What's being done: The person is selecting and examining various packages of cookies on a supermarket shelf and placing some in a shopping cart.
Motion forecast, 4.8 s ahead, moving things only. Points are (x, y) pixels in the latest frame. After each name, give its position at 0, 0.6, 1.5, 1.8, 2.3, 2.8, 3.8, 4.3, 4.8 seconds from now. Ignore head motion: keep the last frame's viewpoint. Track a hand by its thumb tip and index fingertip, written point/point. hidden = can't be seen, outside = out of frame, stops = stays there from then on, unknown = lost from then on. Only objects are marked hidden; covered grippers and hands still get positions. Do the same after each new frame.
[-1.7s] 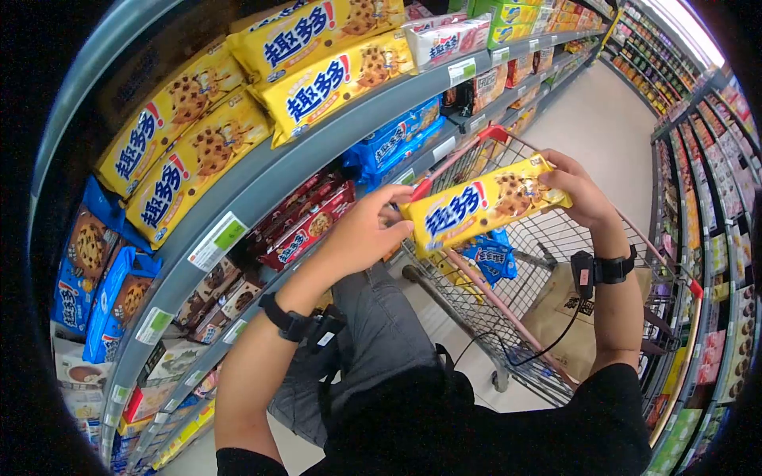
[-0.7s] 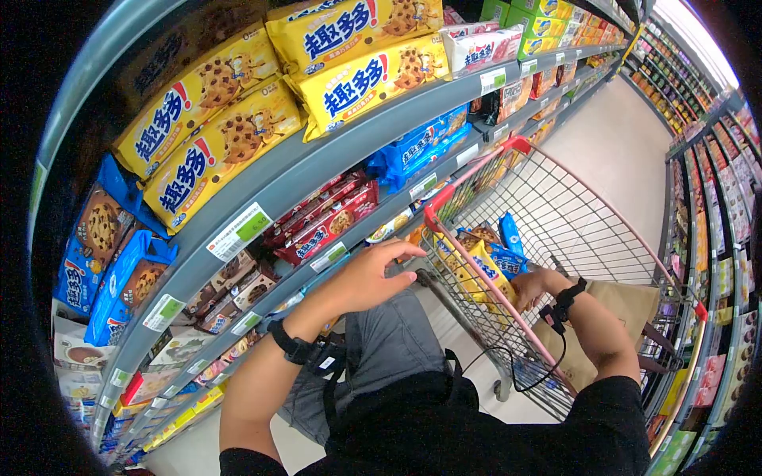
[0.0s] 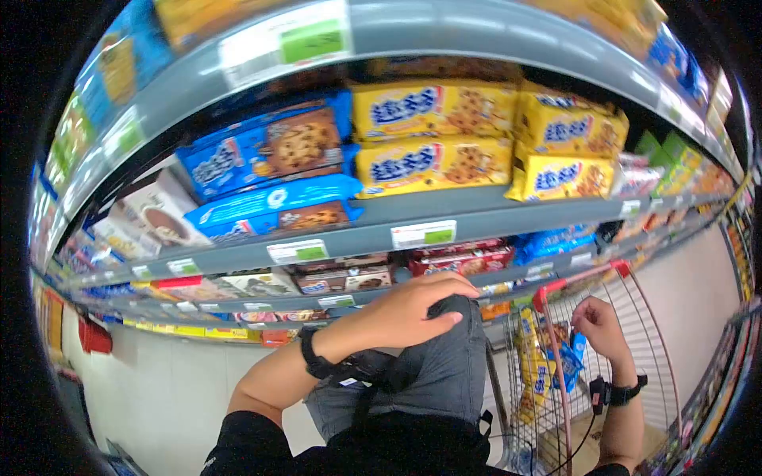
blue cookie pack: (276, 209) (276, 210) (272, 213) (284, 223) (422, 336) (414, 346) (419, 327) (415, 363) (402, 317)
left hand: (455, 318)/(474, 297) (259, 234)/(255, 199) (282, 236)/(276, 192) (285, 249)/(283, 199) (389, 381)/(406, 386) (390, 339)/(389, 303) (381, 329)/(384, 308) (378, 315)/(405, 317) (384, 340)/(393, 318)
right hand: (576, 319)/(575, 319) (417, 338)/(418, 328) (412, 340)/(412, 334) (415, 339)/(414, 332) (473, 287)/(416, 285) (416, 343)/(402, 325) (426, 326)/(429, 331) (428, 336)/(404, 296) (421, 327)/(420, 316)

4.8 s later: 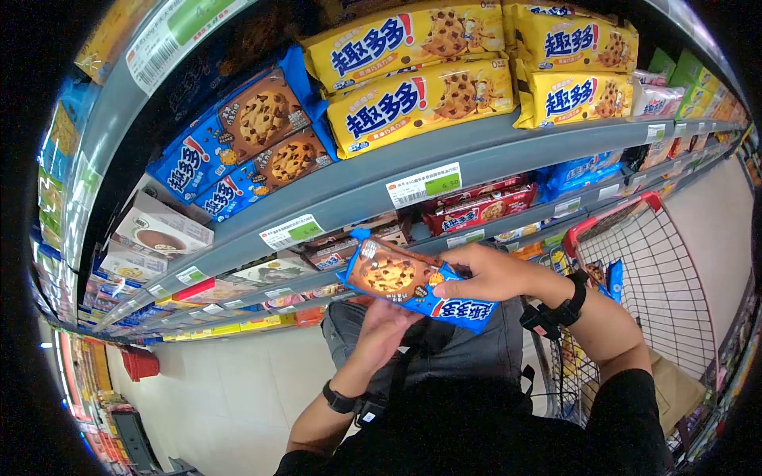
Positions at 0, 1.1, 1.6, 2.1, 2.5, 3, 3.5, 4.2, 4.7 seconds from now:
blue cookie pack: (417, 283) (619, 297) (606, 279) stops
blue cookie pack: (230, 133) (230, 133) (230, 133) (230, 133) (224, 142) (262, 171) (410, 333) (442, 322) (433, 312)
left hand: (402, 311)/(410, 284) (456, 293)/(455, 296) (387, 281)/(393, 273) (225, 170)/(194, 118) (231, 161)/(201, 102) (253, 200)/(245, 141) (418, 377)/(449, 388) (394, 297)/(385, 259) (385, 294)/(378, 266)
right hand: (437, 293)/(437, 279) (622, 293)/(631, 282) (607, 244)/(606, 236) (429, 334)/(416, 322) (433, 310)/(429, 306) (435, 312)/(431, 308) (450, 273)/(420, 302) (444, 328)/(429, 305) (437, 307)/(435, 304)

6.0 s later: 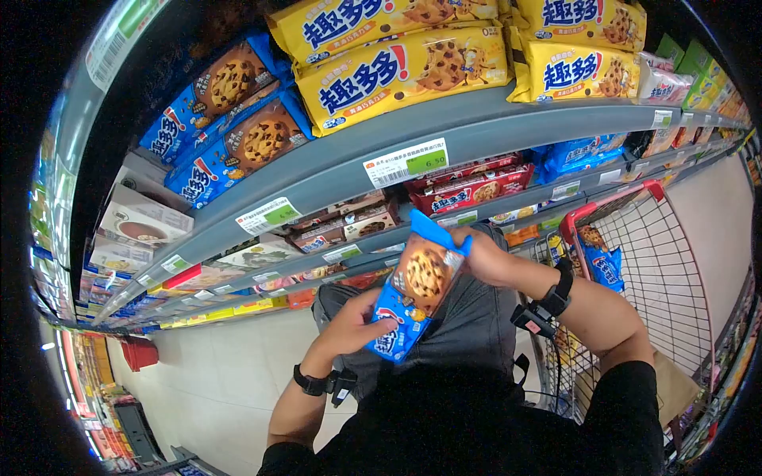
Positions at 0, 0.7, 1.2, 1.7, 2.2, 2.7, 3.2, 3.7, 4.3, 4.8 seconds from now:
blue cookie pack: (414, 292) (399, 299) (573, 256) (631, 257) (613, 253) stops
yellow cookie pack: (401, 75) (401, 75) (401, 75) (401, 75) (401, 75) (401, 75) (405, 77) (411, 73) (423, 71) (443, 194)
left hand: (398, 325)/(401, 299) (353, 340)/(360, 305) (467, 282)/(481, 256) (485, 287)/(497, 275) (395, 235)/(403, 191) (349, 102)/(366, 35) (363, 103)/(347, 53) (351, 88)/(348, 31) (310, 88)/(334, 25) (333, 176)/(348, 162)
right hand: (441, 223)/(419, 242) (432, 268)/(417, 249) (667, 253)/(661, 239) (663, 269)/(661, 268) (626, 222)/(625, 201) (448, 252)/(443, 247) (458, 249)/(453, 245) (456, 251)/(451, 250) (456, 249)/(451, 247) (468, 242)/(440, 249)

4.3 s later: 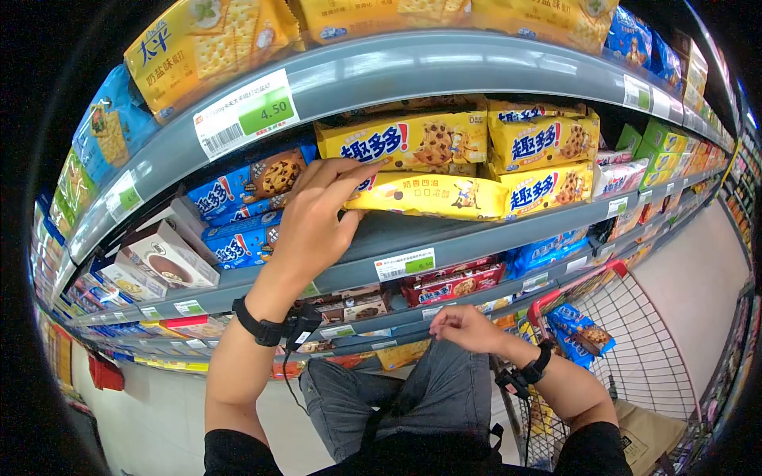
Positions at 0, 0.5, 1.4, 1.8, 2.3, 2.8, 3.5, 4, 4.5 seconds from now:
yellow cookie pack: (423, 196) (431, 288) (425, 368) (402, 356) (399, 359) (400, 356) (398, 336) (403, 342) (587, 318)
left hand: (350, 207)/(373, 167) (366, 271)/(381, 266) (385, 357)/(383, 328) (358, 352)/(355, 334) (357, 360)/(349, 334) (356, 358)/(351, 333) (343, 361)/(347, 338) (350, 349)/(342, 324) (394, 347)/(397, 319)
right hand: (437, 331)/(433, 329) (446, 323)/(425, 328) (431, 378)/(418, 359) (442, 363)/(434, 351) (442, 359)/(428, 343) (440, 353)/(429, 342) (444, 331)/(430, 314) (442, 324)/(438, 314) (640, 314)/(636, 307)

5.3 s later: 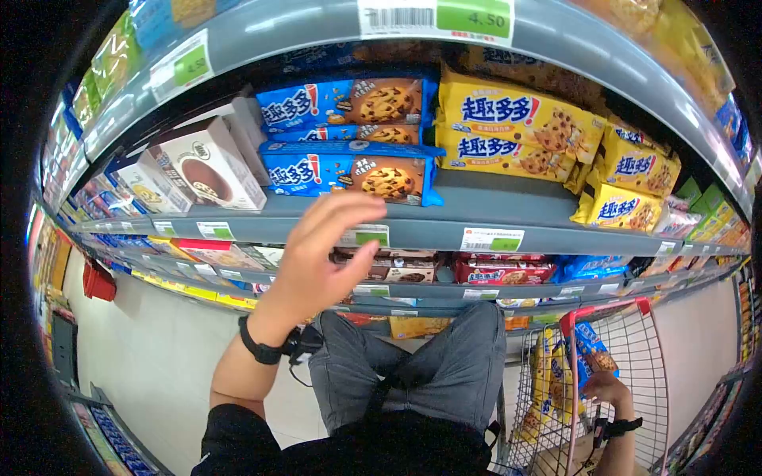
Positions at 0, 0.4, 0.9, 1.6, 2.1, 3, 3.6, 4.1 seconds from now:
blue cookie pack: (348, 174) (348, 174) (346, 177) (458, 321) (473, 339) (464, 347) stops
left hand: (372, 244)/(378, 212) (347, 186)/(360, 134) (346, 199)/(363, 149) (457, 361)/(495, 358) (452, 356)/(459, 333) (465, 360)/(460, 322) (457, 376)/(462, 335) (458, 364)/(458, 338)
right hand: (585, 396)/(587, 379) (586, 339)/(586, 338) (468, 369)/(468, 363) (498, 329)/(484, 327) (488, 332)/(480, 310) (474, 337)/(467, 317) (490, 314)/(485, 301) (488, 316)/(484, 303)

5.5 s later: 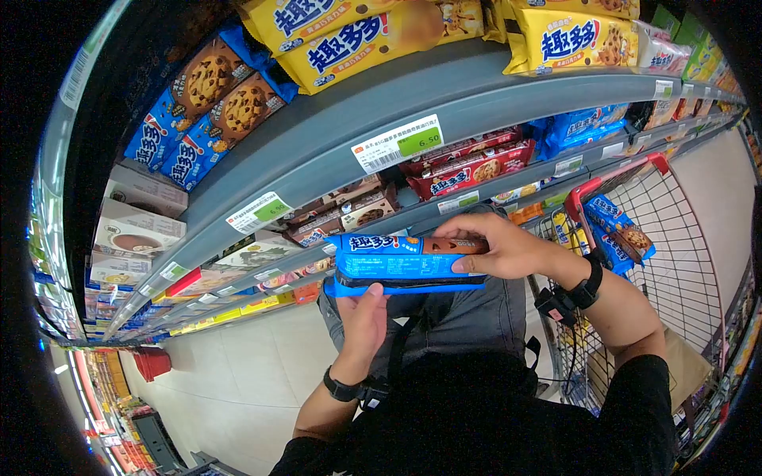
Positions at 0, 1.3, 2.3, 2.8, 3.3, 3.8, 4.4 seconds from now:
blue cookie pack: (407, 263) (559, 299) (613, 262) stops
left hand: (376, 285)/(359, 257) (381, 293)/(399, 288) unknown
right hand: (454, 270)/(440, 240) (568, 263)/(535, 256) (621, 241)/(618, 232) (528, 261)/(515, 249) (448, 281)/(441, 276) (448, 277)/(443, 271) (452, 275)/(445, 269)

